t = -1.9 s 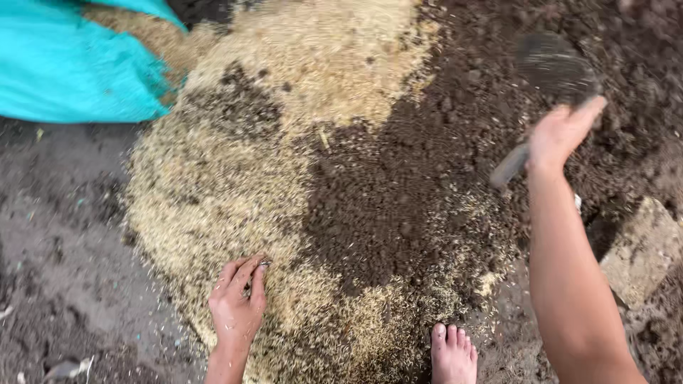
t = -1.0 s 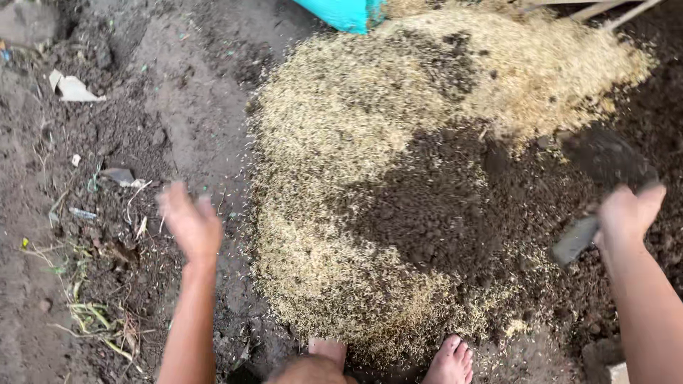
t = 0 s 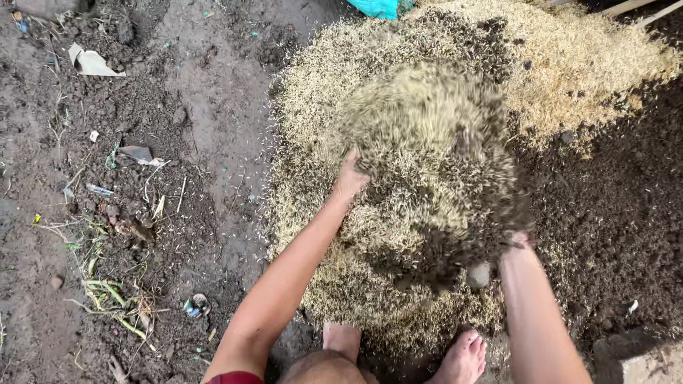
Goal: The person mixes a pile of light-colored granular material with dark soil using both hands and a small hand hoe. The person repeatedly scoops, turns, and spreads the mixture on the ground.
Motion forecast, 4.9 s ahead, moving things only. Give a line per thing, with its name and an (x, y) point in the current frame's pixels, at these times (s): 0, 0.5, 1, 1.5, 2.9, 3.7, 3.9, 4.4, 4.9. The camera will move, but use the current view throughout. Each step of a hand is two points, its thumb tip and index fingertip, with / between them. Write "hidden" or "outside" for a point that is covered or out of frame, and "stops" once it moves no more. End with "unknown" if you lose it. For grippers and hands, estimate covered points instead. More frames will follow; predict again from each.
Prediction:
small hand hoe with wooden handle: (493, 243) (545, 145) (490, 262) (463, 236) (546, 200) (483, 233) (476, 240) (563, 165) (505, 277)
left hand: (374, 170)/(361, 145) (355, 140)/(351, 106) (348, 183)/(320, 152) (367, 179)/(343, 157) (315, 153)/(305, 134) (367, 180)/(338, 149) (371, 175)/(348, 152) (379, 139)/(383, 99) (324, 201)/(307, 175)
right hand: (505, 181)/(496, 182) (552, 169)/(572, 147) (496, 247)/(498, 233) (472, 204)/(464, 201) (551, 207)/(567, 183) (484, 216)/(478, 213) (487, 213)/(485, 202) (564, 178)/(590, 158) (514, 259)/(523, 252)

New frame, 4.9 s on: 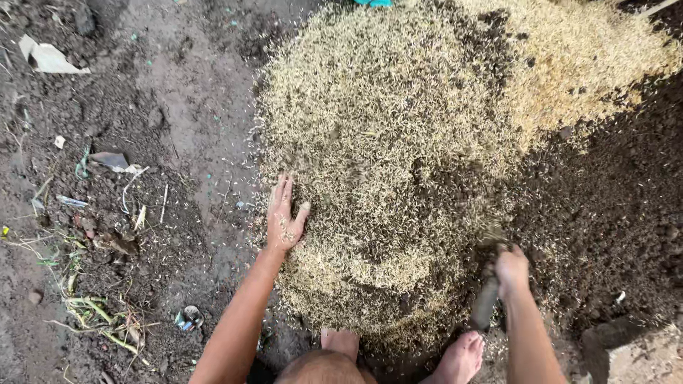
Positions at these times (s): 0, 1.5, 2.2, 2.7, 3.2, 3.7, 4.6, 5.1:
small hand hoe with wooden handle: (493, 272) (521, 182) (455, 228) (430, 226) (398, 240) (452, 254) (480, 265) (529, 234)
pile of rice husks and dark soil: (386, 176) (368, 207) (373, 169) (355, 182) (358, 195) (375, 199) (394, 185) (387, 183)
left hand: (309, 207)/(290, 179) (346, 141)/(352, 131) (319, 169)/(297, 142) (220, 145)/(213, 142) (309, 185)/(311, 184) (371, 245)/(367, 215) (202, 146)/(199, 139) (285, 182)/(252, 163)
right hand: (503, 255)/(510, 247) (563, 180)/(570, 157) (469, 210)/(473, 187) (427, 194)/(428, 176) (404, 226)/(401, 216) (457, 246)/(449, 240) (496, 244)/(491, 237) (558, 227)/(553, 225)

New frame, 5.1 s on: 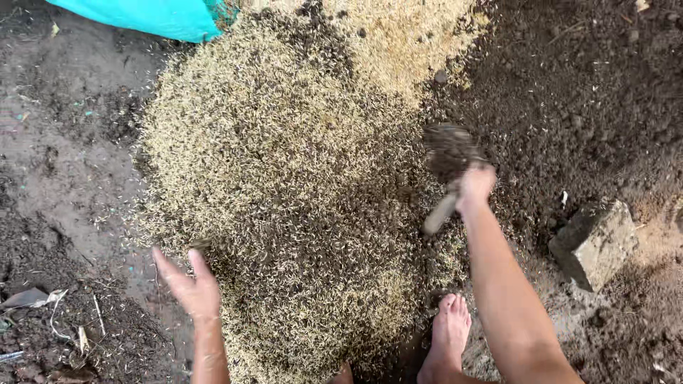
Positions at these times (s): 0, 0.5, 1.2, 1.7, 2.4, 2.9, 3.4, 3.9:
small hand hoe with wooden handle: (452, 179) (400, 200) (408, 234) (400, 246) (352, 183) (472, 247) (421, 272) (402, 281)
pile of rice husks and dark soil: (293, 203) (265, 215) (296, 213) (310, 216) (253, 217) (299, 202) (296, 198) (299, 215)
left hand: (193, 253)/(153, 251) (207, 257)/(180, 232) (263, 264)/(209, 244) (283, 246)/(261, 247) (258, 222)/(216, 182) (251, 333)/(216, 318) (272, 295)/(235, 283) (288, 266)/(262, 249)
right hand: (470, 162)/(468, 161) (415, 191)/(414, 183) (398, 207)/(393, 199) (392, 206)/(386, 207) (358, 177)/(352, 159) (462, 223)/(460, 222) (412, 238)/(406, 236) (388, 219)/(381, 219)

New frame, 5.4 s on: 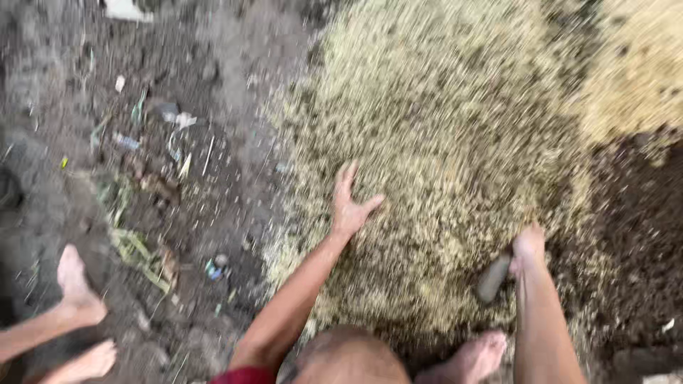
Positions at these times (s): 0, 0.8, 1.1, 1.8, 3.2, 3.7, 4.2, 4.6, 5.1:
small hand hoe with wooden handle: (504, 267) (590, 180) (555, 275) (466, 244) (598, 264) (475, 346) (426, 313) (453, 300) (468, 213)
pile of rice husks and dark soil: (438, 171) (422, 151) (439, 150) (430, 130) (440, 169) (429, 165) (427, 173) (451, 183) (517, 184)
left hand: (384, 199)/(355, 160) (365, 129)/(355, 91) (342, 166)/(321, 138) (358, 161)/(327, 155) (353, 199)/(333, 162) (344, 246)/(323, 212) (362, 242)/(333, 209) (354, 238)/(333, 195) (430, 192)/(433, 145)
right hand: (526, 233)/(527, 226) (623, 215)/(623, 205) (586, 264)/(584, 264) (487, 213)/(487, 207) (619, 237)/(616, 242) (495, 301)/(487, 301) (453, 276)/(449, 272) (484, 267)/(485, 245) (476, 218)/(491, 197)

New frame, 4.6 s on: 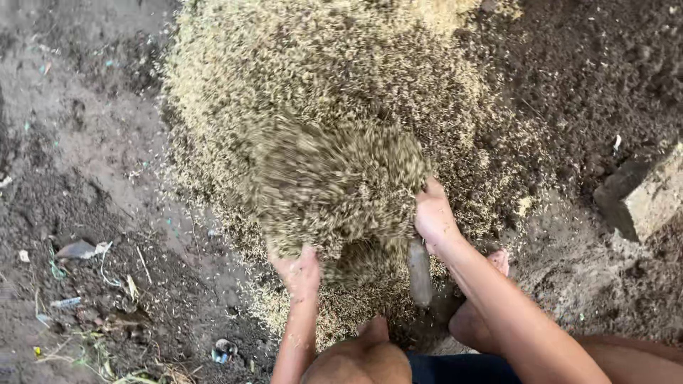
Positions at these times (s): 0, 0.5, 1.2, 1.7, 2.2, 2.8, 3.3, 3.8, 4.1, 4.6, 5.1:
small hand hoe with wooden handle: (418, 240) (360, 170) (372, 190) (372, 190) (372, 190) (360, 193) (460, 156) (510, 247) (478, 265) (463, 296) (496, 233)
pile of rice husks and dark soil: (336, 155) (343, 135) (308, 150) (310, 158) (242, 178) (276, 147) (312, 145) (345, 145) (336, 151) (342, 153) (319, 139)
left hand: (310, 247)/(271, 225) (295, 186)/(260, 154) (292, 173)/(270, 147) (322, 161)/(309, 143) (173, 244)/(167, 239) (220, 251)/(199, 249) (267, 251)/(237, 245) (307, 261)/(278, 250) (325, 265)/(289, 248) (331, 254)/(301, 249) (324, 250)/(298, 252)
right hand: (423, 196)/(414, 177) (370, 169)/(370, 145) (409, 124)/(413, 105) (363, 154)/(362, 123) (374, 117)/(376, 105) (375, 179)/(385, 173) (487, 150)/(491, 136) (515, 238)/(512, 233) (477, 251)/(475, 262) (471, 247)/(467, 249) (519, 222)/(519, 222)

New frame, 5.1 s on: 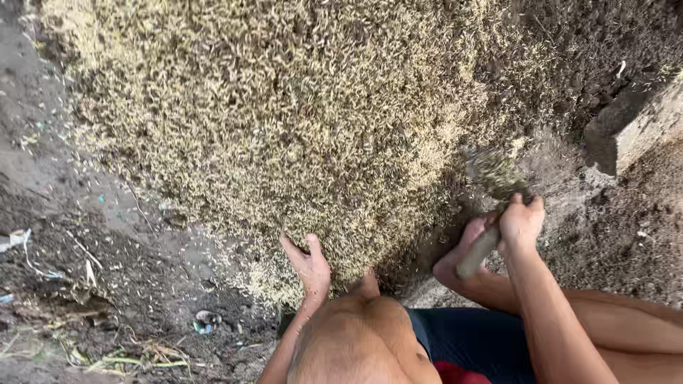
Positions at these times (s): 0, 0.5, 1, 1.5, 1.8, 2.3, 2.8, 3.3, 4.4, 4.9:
small hand hoe with wooden handle: (496, 213) (444, 242) (411, 245) (400, 241) (486, 138) (363, 170) (210, 192) (284, 168) (450, 145) (414, 154)
pile of rice husks and dark soil: (293, 112) (296, 120) (306, 118) (283, 140) (275, 161) (257, 166) (228, 179) (243, 170) (274, 154) (268, 169)
left hand: (309, 234)/(281, 235) (323, 227)/(289, 231) (339, 220)/(307, 235) (230, 210)/(246, 213) (244, 203)/(195, 175) (236, 191)/(223, 166) (256, 195)/(258, 173) (247, 205)/(247, 163) (275, 140)/(273, 140) (211, 155)/(196, 122)
right hand: (515, 194)/(514, 192) (441, 202)/(439, 196) (416, 202)/(410, 198) (409, 157)/(401, 110) (470, 130)/(491, 89) (393, 86)/(392, 70) (315, 73)/(305, 70) (337, 84)/(334, 74) (480, 74)/(483, 72) (438, 81)/(434, 72)

